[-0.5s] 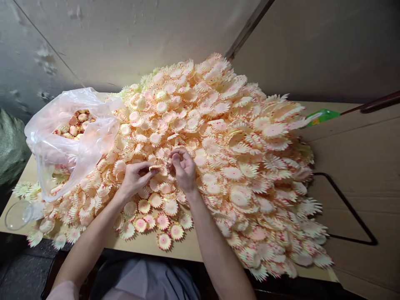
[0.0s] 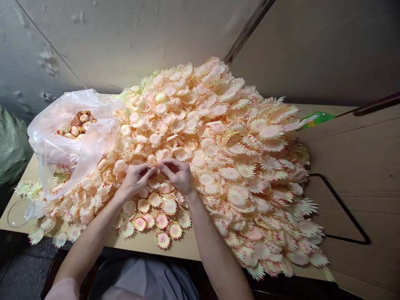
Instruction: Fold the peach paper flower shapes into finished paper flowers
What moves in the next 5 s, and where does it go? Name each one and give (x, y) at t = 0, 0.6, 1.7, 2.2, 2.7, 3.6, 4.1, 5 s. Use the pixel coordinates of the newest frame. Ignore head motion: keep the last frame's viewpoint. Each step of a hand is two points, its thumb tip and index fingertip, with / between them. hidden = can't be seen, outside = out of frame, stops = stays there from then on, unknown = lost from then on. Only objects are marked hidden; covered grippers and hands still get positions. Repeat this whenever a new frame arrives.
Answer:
small stack of peach paper flowers: (155, 167) (154, 171) (150, 170) (155, 167) (154, 168) (151, 165) (150, 169) (148, 162)
right hand: (159, 167)/(159, 167) (157, 173)/(153, 171) (154, 174)/(152, 170) (162, 160)/(162, 161) (162, 164)/(163, 160) (156, 172)/(153, 168) (155, 173)/(152, 173) (177, 152)/(174, 156)

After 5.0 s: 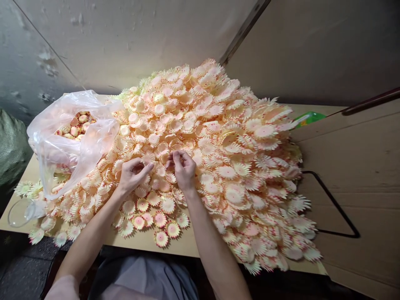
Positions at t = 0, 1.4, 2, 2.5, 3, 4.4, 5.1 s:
peach paper flower shape: hidden hidden (158, 175) (165, 153) hidden hidden hidden
left hand: (153, 165)/(148, 172) (147, 162)/(147, 155) (148, 164)/(150, 160) (151, 168)/(148, 156) (167, 149)/(163, 136) (160, 145)/(162, 137) (162, 150)/(163, 139)
right hand: (175, 152)/(173, 156) (165, 186)/(165, 175) (164, 176)/(162, 177) (172, 152)/(171, 154) (177, 133)/(171, 143) (164, 141)/(165, 141) (164, 142)/(166, 141)

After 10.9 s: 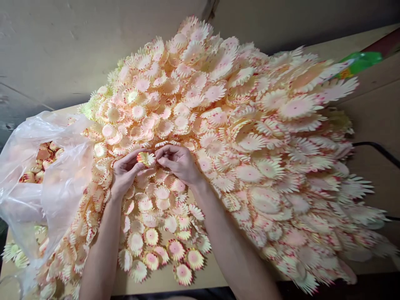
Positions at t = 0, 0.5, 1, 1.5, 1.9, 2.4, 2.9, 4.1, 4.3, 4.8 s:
left hand: (145, 163)/(144, 150) (148, 166)/(146, 151) (154, 167)/(153, 155) (145, 163)/(141, 150) (150, 167)/(147, 153) (152, 169)/(148, 153) (153, 170)/(150, 154) (148, 166)/(146, 151) (146, 164)/(145, 150) (152, 168)/(149, 153)

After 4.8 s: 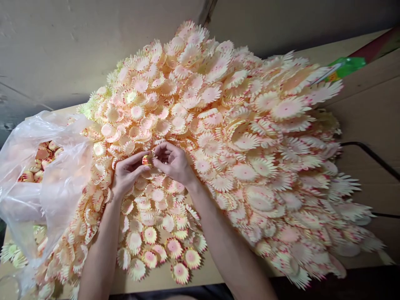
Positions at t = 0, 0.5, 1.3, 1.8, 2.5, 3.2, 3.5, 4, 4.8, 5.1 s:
thick stack of red-tipped paper flowers: (146, 160) (131, 154) (148, 160) (147, 159) (147, 162) (149, 163) (149, 162) stops
left hand: (151, 167)/(149, 153) (138, 154)/(137, 149) (152, 169)/(147, 155) (151, 168)/(144, 155) (153, 171)/(149, 152) (157, 171)/(157, 160) (155, 167)/(153, 156) (155, 169)/(151, 153) stops
right hand: (149, 162)/(155, 156) (158, 161)/(164, 156) (150, 164)/(154, 158) (153, 159)/(159, 157) (151, 164)/(154, 161) (155, 160)/(157, 158) (157, 157)/(156, 156) (157, 157)/(159, 155) (154, 161)/(157, 158) (154, 161)/(156, 158)

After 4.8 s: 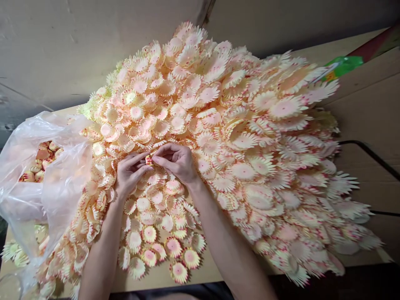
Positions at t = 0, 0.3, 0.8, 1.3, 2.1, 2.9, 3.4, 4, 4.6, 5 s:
left hand: (154, 169)/(150, 153) (154, 169)/(149, 153) (149, 165)/(145, 151) (152, 168)/(147, 153) (151, 167)/(147, 153) (153, 169)/(148, 154) (154, 170)/(151, 162) (149, 166)/(139, 163) (153, 169)/(148, 164) (153, 169)/(147, 155)

